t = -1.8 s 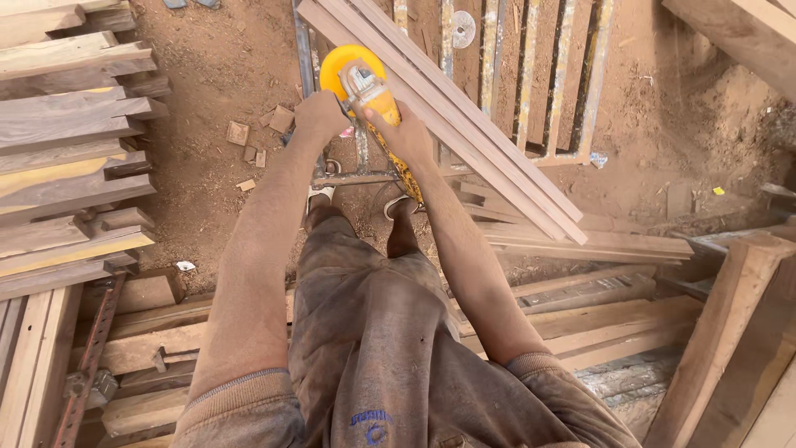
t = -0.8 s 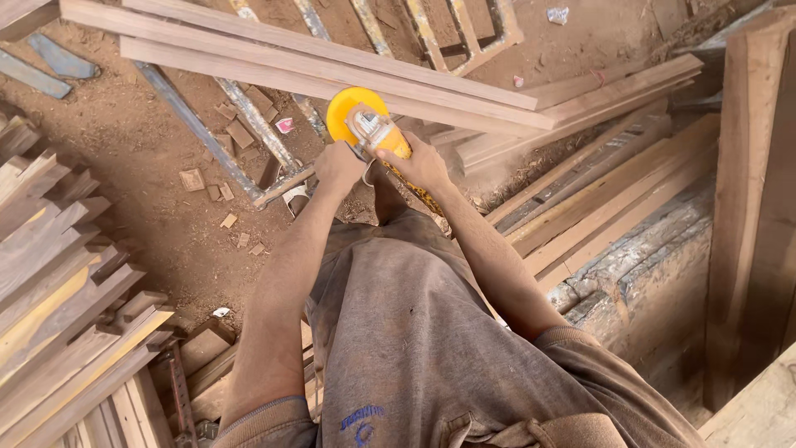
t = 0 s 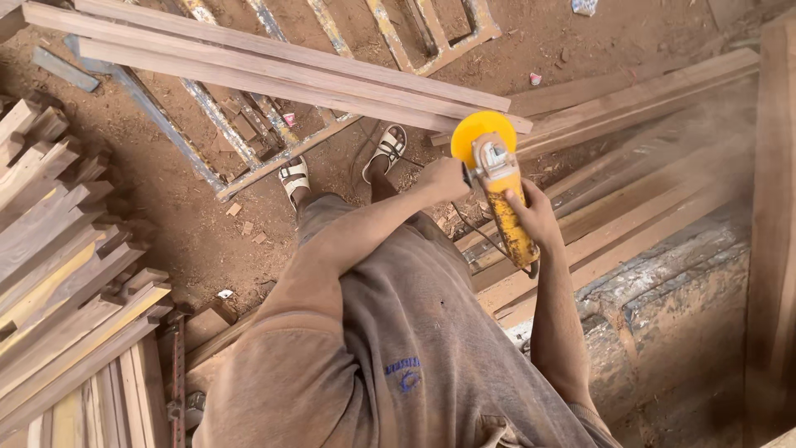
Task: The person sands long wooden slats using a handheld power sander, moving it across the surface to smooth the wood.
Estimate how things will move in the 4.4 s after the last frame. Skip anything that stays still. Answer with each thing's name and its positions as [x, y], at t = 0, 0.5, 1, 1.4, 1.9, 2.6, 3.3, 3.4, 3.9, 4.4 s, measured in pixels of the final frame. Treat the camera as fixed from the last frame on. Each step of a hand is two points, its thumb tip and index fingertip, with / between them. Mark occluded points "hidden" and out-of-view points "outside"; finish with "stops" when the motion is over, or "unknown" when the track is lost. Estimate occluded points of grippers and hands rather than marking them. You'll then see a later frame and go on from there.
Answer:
yellow power sander: [500, 182] [253, 172] [215, 285] [236, 271] [204, 156] [174, 55] [130, 55] [125, 54] [135, 65] [208, 84]
long grooved wooden slat: [280, 70] [292, 77] [278, 39] outside [255, 22] stops
left hand: [467, 183]/[458, 184] [250, 206]/[247, 206] [238, 302]/[241, 305] [257, 291]/[264, 295] [215, 188]/[215, 190] [158, 91]/[159, 91] [123, 90]/[123, 87] [116, 90]/[117, 88] [122, 96]/[122, 91] [190, 105]/[188, 101]
right hand: [509, 191]/[512, 180] [447, 131]/[460, 68] [453, 86]/[439, 15] outside [271, 87]/[252, 43] [152, 56]/[187, 36] [100, 55]/[147, 43] [96, 54]/[144, 43] [95, 66]/[145, 59] [174, 86]/[220, 70]

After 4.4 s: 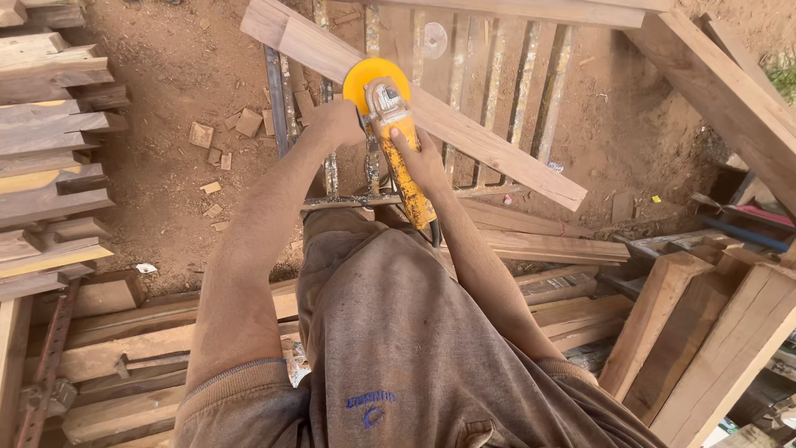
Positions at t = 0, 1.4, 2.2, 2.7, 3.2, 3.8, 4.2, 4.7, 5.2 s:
yellow power sander: [393, 132] [447, 163] [432, 149] [533, 218] [482, 188] [508, 201] [481, 191] [482, 198] [469, 187]
left hand: [356, 134]/[349, 127] [413, 161]/[404, 152] [406, 147]/[390, 143] [508, 201]/[502, 194] [460, 180]/[444, 169] [482, 184]/[477, 172] [464, 177]/[456, 169] [473, 176]/[477, 166] [456, 163]/[450, 155]
right hand: [395, 132]/[410, 128] [464, 169]/[458, 168] [443, 160]/[448, 156] [545, 222]/[532, 227] [505, 199]/[494, 202] [529, 216]/[511, 221] [499, 206]/[488, 207] [505, 209]/[487, 210] [487, 200]/[465, 207]

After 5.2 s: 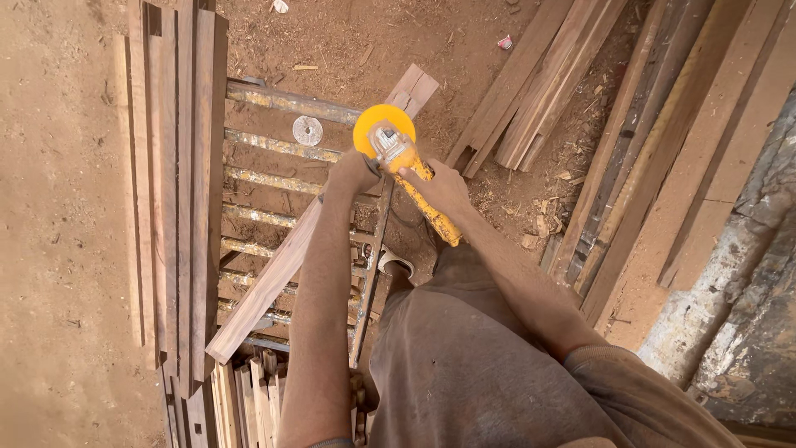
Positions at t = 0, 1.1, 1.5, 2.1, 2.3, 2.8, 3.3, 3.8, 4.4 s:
yellow power sander: [403, 163] [293, 277] [421, 143] [422, 111] [361, 162] [231, 285] [317, 353] [358, 353] [449, 356]
long grooved wooden slat: [317, 219] [317, 219] [317, 219] [317, 219] [317, 219] [317, 219] [317, 219] [317, 219] [309, 205]
left hand: [375, 167]/[371, 165] [299, 292]/[294, 300] [395, 156]/[385, 158] [401, 125]/[400, 125] [348, 184]/[348, 181] [241, 296]/[246, 298] [334, 361]/[331, 359] [374, 363]/[377, 363] [472, 359]/[482, 351]
right hand: [402, 173]/[424, 175] [301, 312]/[307, 265] [410, 175]/[426, 135] [415, 136]/[433, 100] [359, 190]/[366, 155] [242, 312]/[225, 272] [319, 322]/[329, 300] [333, 282]/[298, 274] [348, 170]/[301, 156]

